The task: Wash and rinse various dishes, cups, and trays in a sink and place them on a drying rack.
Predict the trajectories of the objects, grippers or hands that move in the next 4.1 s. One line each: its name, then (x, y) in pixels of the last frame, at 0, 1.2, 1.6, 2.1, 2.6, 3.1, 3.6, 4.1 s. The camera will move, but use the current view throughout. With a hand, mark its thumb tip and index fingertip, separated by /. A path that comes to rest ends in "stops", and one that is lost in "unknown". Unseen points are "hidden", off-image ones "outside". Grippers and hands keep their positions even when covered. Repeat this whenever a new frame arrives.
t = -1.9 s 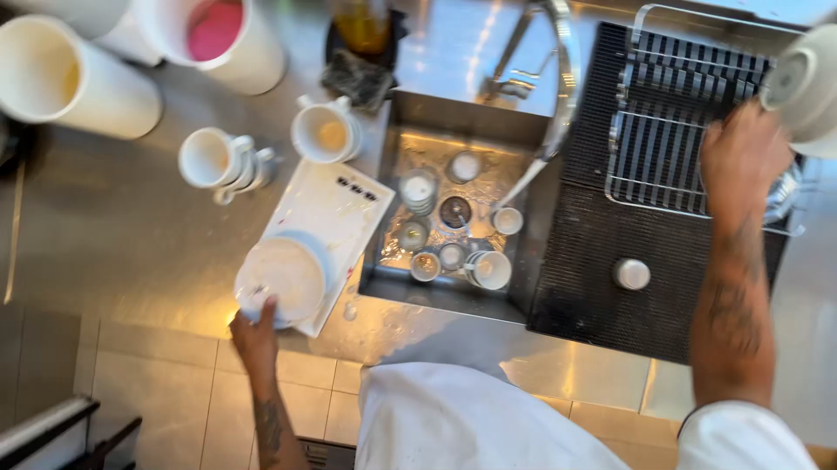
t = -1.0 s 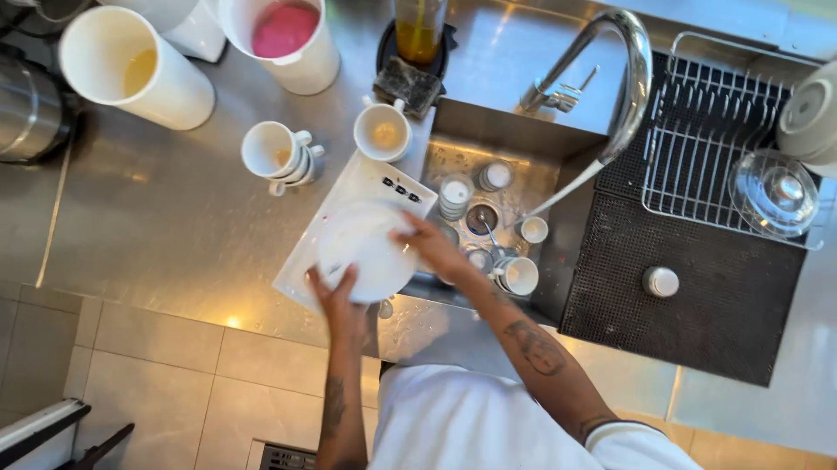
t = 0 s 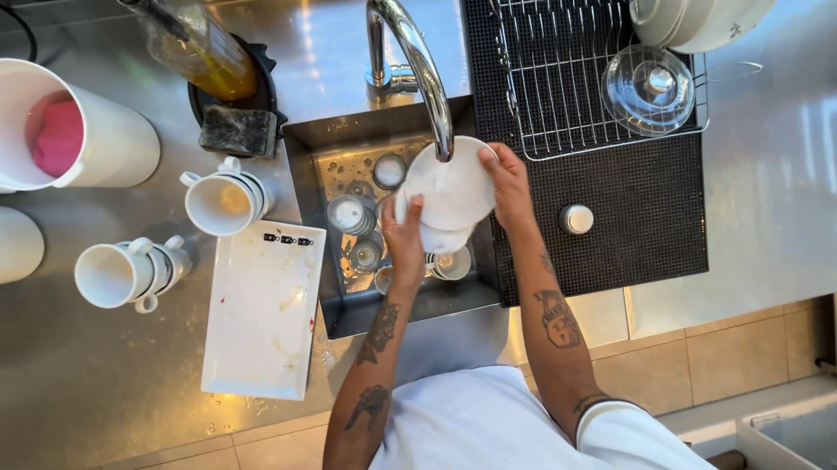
stack of white saucers: (446, 191) (407, 212) (425, 195) (387, 204) (406, 212) (408, 225) (407, 205) (394, 220)
left hand: (419, 197)/(405, 188) (379, 208)/(372, 207) (416, 194)/(397, 186) (342, 200)/(349, 198) (379, 192)/(391, 204) (388, 210)/(378, 210) (392, 194)/(371, 193) (375, 204)/(362, 207)
right hand: (482, 153)/(480, 152) (447, 184)/(455, 163) (466, 158)/(456, 144) (407, 173)/(411, 163) (405, 190)/(445, 161) (492, 168)/(495, 146) (410, 188)/(414, 161) (483, 139)/(495, 133)

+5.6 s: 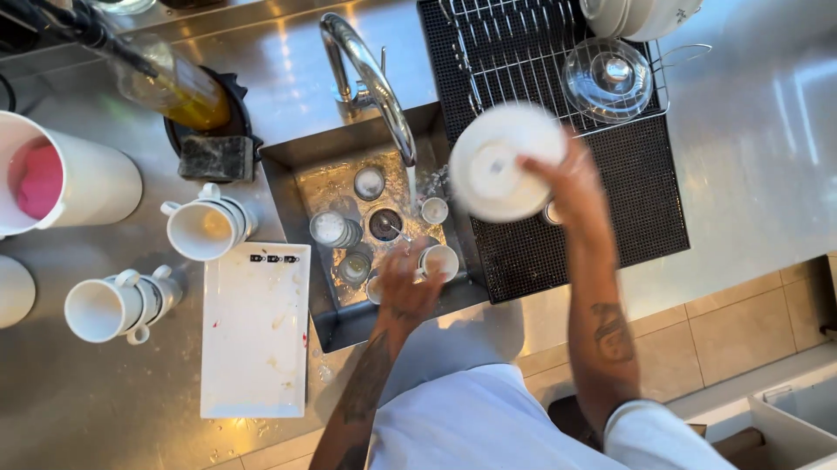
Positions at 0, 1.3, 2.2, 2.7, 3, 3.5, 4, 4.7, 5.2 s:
stack of white saucers: (507, 162) (584, 10) stops
white rectangular tray: (255, 329) (263, 323) (422, 224) (440, 223) (395, 253) (363, 250) (358, 237) (365, 215) (343, 231)
left hand: (443, 273)/(441, 257) (249, 403)/(244, 408) (344, 273)/(350, 269) (359, 224)/(363, 230) (317, 236)/(321, 236) (289, 238)/(295, 245) (284, 258)/(293, 251) (302, 267)/(306, 259) (289, 295)/(287, 285)
right hand: (514, 156)/(541, 135) (450, 208)/(446, 212) (482, 167)/(481, 169) (521, 182)/(514, 183) (461, 204)/(464, 184) (373, 197)/(372, 197) (444, 187)/(446, 159) (403, 246)/(403, 246) (418, 220)/(414, 214)

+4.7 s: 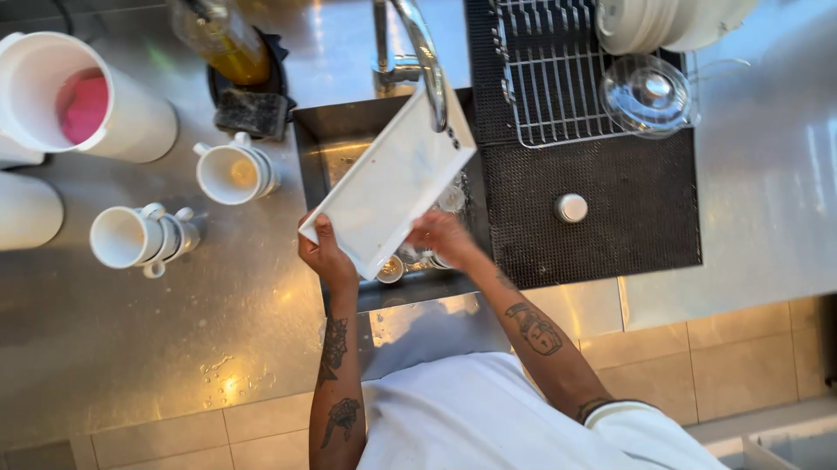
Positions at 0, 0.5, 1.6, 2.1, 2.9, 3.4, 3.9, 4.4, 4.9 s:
white rectangular tray: (388, 180) (366, 188) (263, 296) (313, 235) (290, 224) (275, 273) (247, 333) (400, 223) (446, 164)
dark sponge: (251, 112) (251, 112) (308, 128) (352, 210) (332, 241) (283, 217) (245, 109) (257, 101) (257, 101)
left hand: (323, 216)/(328, 210) (310, 235)/(308, 227) (206, 360)/(220, 345) (276, 290)/(272, 276) (234, 296)/(244, 287) (210, 329)/(231, 339) (161, 406)/(195, 404) (320, 243)/(336, 245) (387, 219)/(375, 199)
right hand: (420, 220)/(419, 220) (437, 198)/(434, 193) (308, 152)/(316, 142) (353, 226)/(356, 217) (348, 262)/(343, 244) (297, 240)/(296, 230) (298, 117)/(257, 97) (469, 168)/(461, 162) (529, 161)/(529, 146)

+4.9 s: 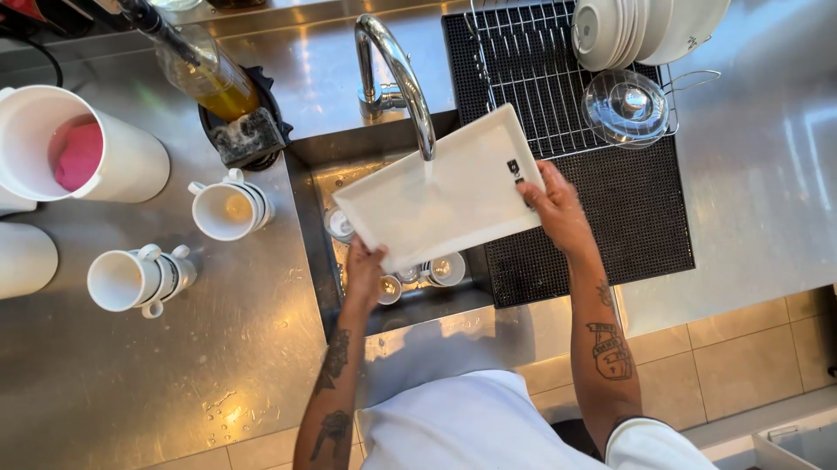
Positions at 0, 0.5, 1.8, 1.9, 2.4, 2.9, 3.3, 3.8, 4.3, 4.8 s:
white rectangular tray: (441, 189) (345, 223) (429, 190) (420, 197) (380, 226) (415, 195) (468, 171) (482, 182) (601, 172) (640, 215)
left hand: (386, 245)/(373, 226) (297, 277)/(276, 249) (464, 200)/(440, 183) (446, 197)/(431, 197) (374, 248)/(352, 228) (352, 217)/(331, 205) (425, 221)/(387, 194) (417, 235)/(401, 215) (518, 211)/(512, 200) (561, 213)/(570, 212)
right hand: (521, 183)/(520, 168) (411, 192)/(408, 180) (444, 236)/(453, 210) (422, 254)/(431, 217) (393, 194)/(384, 159) (486, 173)/(492, 154) (521, 166)/(537, 144) (545, 173)/(561, 153) (667, 176)/(680, 151) (712, 209)/(723, 195)

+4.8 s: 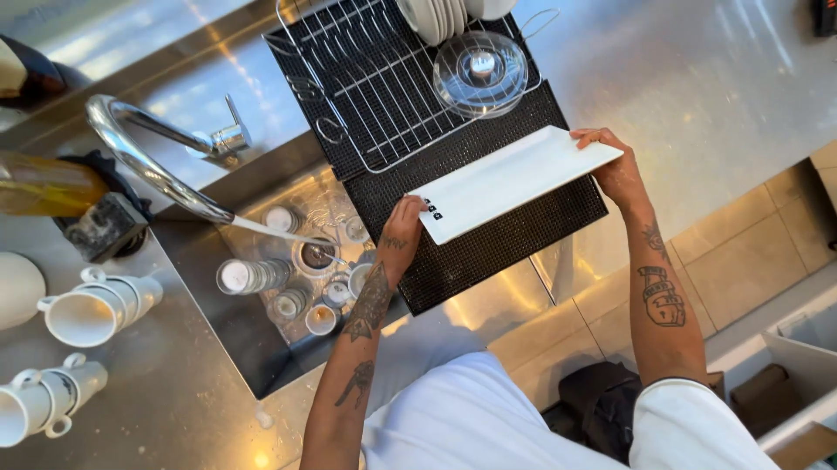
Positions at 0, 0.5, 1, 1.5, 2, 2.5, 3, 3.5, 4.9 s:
white rectangular tray: (513, 183) (491, 106) stops
small clear glass: (235, 275) (235, 275) (235, 275) (233, 283) (289, 246) (302, 242) (291, 247) (280, 238) (376, 227)
small clear glass: hidden hidden hidden hidden hidden (212, 291) (212, 291) (236, 284) (274, 247)
left hand: (420, 212)/(425, 209) (435, 169)/(420, 176) (402, 205)/(388, 206) (274, 395)/(269, 393) (212, 311)/(208, 302) (257, 247)/(272, 254) (222, 283)/(183, 275) (255, 286)/(215, 278) (264, 292)/(221, 269)
right hand: (572, 159)/(574, 143) (561, 82)/(567, 59) (547, 93)/(575, 54) (240, 324)/(205, 288) (249, 246)/(260, 243) (266, 276)/(277, 237) (261, 232)/(257, 242) (257, 262)/(271, 218) (275, 268)/(280, 229)

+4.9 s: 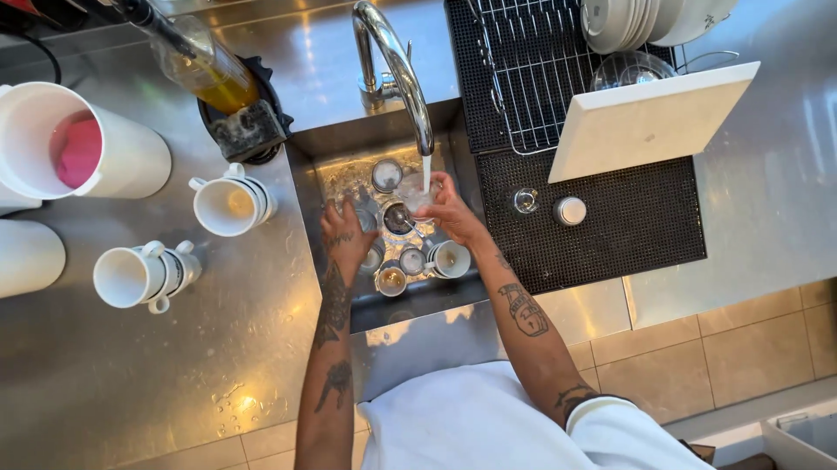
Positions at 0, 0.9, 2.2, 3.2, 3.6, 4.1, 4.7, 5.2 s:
small clear glass: (418, 192) (530, 199) (535, 202) hidden hidden hidden hidden hidden
small clear glass: (360, 214) (397, 217) (426, 198) (525, 198) (531, 195) (531, 195) hidden hidden
small clear glass: hidden hidden (358, 214) (420, 206) (423, 198) (433, 204) (537, 197) (541, 194)
small clear glass: hidden hidden hidden (359, 226) (359, 226) (359, 226) (365, 217) (427, 191)
left hand: (377, 234)/(348, 200) (380, 207)/(385, 201) (372, 233)/(357, 210) (414, 192)/(418, 193) (417, 184)/(402, 183) (374, 234)/(337, 209) (380, 229)/(365, 202) (426, 176)/(420, 176)
right hand: (415, 211)/(428, 177) (514, 199)/(534, 181) (442, 174)/(431, 199) (514, 206)/(535, 185) (438, 200)/(437, 189) (430, 201)/(439, 190) (523, 208)/(537, 178) (436, 184)/(436, 168)

